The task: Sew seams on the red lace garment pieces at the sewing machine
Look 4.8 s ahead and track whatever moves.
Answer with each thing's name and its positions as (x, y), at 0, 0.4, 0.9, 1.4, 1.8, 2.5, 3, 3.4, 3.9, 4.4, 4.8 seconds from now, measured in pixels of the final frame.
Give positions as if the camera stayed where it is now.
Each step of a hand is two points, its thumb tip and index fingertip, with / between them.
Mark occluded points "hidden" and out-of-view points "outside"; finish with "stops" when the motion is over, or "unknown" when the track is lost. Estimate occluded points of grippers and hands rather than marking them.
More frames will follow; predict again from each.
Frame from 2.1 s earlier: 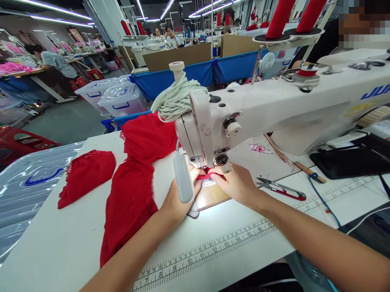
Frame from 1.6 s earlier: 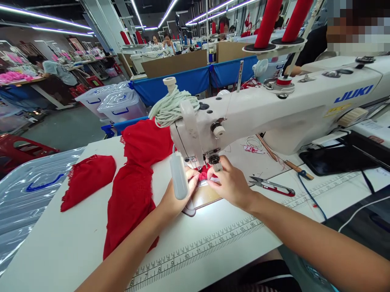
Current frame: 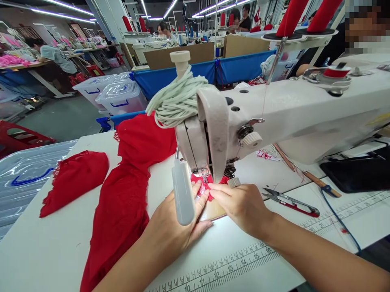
left hand: (210, 221)/(208, 193) (209, 220)/(207, 194) (208, 218)/(208, 192) (207, 217)/(209, 194) (207, 215)/(207, 193) (209, 214)/(208, 192) (207, 214)/(209, 192) (207, 214)/(210, 193) (214, 223)/(208, 190) stops
right hand: (225, 195)/(214, 198) (226, 194)/(219, 201) (229, 195)/(218, 198) (228, 194)/(216, 195) (221, 192)/(215, 195) (220, 192)/(216, 195) (218, 190)/(212, 188) (220, 191)/(211, 188) (222, 192)/(213, 193) (221, 191)/(213, 192) (217, 192)/(212, 193)

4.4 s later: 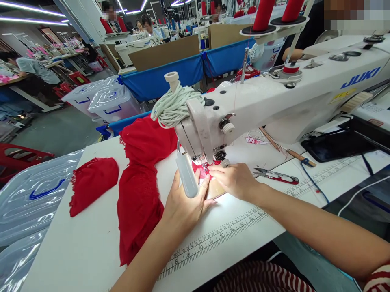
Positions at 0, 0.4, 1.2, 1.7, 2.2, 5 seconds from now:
left hand: (215, 200)/(207, 175) (214, 200)/(206, 176) (213, 199)/(206, 176) (214, 199)/(206, 176) (214, 201)/(206, 176) (209, 192)/(208, 178)
right hand: (218, 175)/(212, 177) (215, 176)/(211, 178) (220, 159)/(220, 169) (222, 158)/(225, 169) (221, 157)/(220, 167) (220, 173)/(223, 183)

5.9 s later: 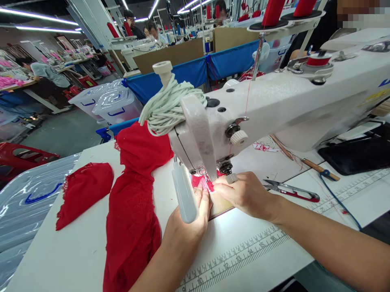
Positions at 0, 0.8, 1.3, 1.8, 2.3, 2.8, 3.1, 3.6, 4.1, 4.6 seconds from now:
right hand: (226, 185)/(228, 197) (231, 185)/(231, 198) (227, 185)/(229, 198) (225, 185)/(227, 197) (227, 185)/(226, 196) (227, 183)/(228, 195) (228, 184)/(227, 194) (225, 187)/(226, 197) (226, 184)/(228, 195) (220, 181)/(220, 184)

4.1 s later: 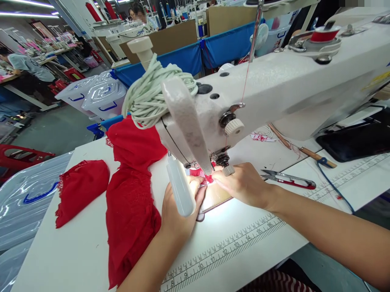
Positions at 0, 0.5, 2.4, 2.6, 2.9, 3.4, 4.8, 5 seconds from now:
right hand: (224, 176)/(226, 187) (217, 173)/(218, 177) (224, 174)/(224, 183) (226, 175)/(224, 184) (223, 177)/(223, 186) (222, 179)/(220, 186) (221, 176)/(218, 181) (223, 179)/(221, 185)

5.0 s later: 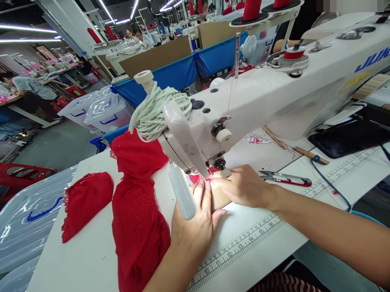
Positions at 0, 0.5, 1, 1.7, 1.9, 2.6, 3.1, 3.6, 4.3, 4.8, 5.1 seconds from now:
small red lace garment piece: (201, 176) (200, 178) (199, 176) (195, 176) (194, 175) (192, 177) (192, 171) (207, 236) (213, 227) (211, 217) (209, 217)
left hand: (218, 207)/(208, 185) (216, 208)/(208, 186) (219, 207)/(207, 184) (219, 202)/(204, 182) (219, 201)/(204, 182) (203, 196)/(201, 179) (177, 169)/(183, 172) (199, 240)/(198, 249) (213, 228)/(208, 212) (210, 223)/(203, 227) (209, 220)/(205, 218)
right hand: (223, 182)/(222, 188) (224, 185)/(226, 192) (223, 184)/(227, 190) (226, 183)/(227, 190) (225, 182)/(224, 188) (223, 177)/(223, 187) (230, 176)/(223, 186) (229, 184)/(222, 193) (218, 223)/(217, 216) (218, 221)/(221, 217) (222, 220)/(224, 226)

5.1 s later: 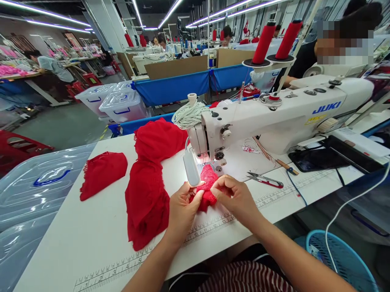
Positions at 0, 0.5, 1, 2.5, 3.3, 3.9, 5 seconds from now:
red and black thread snips: (266, 180) (266, 178) (236, 182) (229, 196) (226, 195) (223, 194) (217, 193)
right hand: (215, 190)/(215, 195) (267, 180)/(267, 178) (234, 183)/(228, 181) (214, 196)/(215, 202) (216, 192)/(211, 192) (214, 192)/(208, 190) (219, 194)/(216, 188)

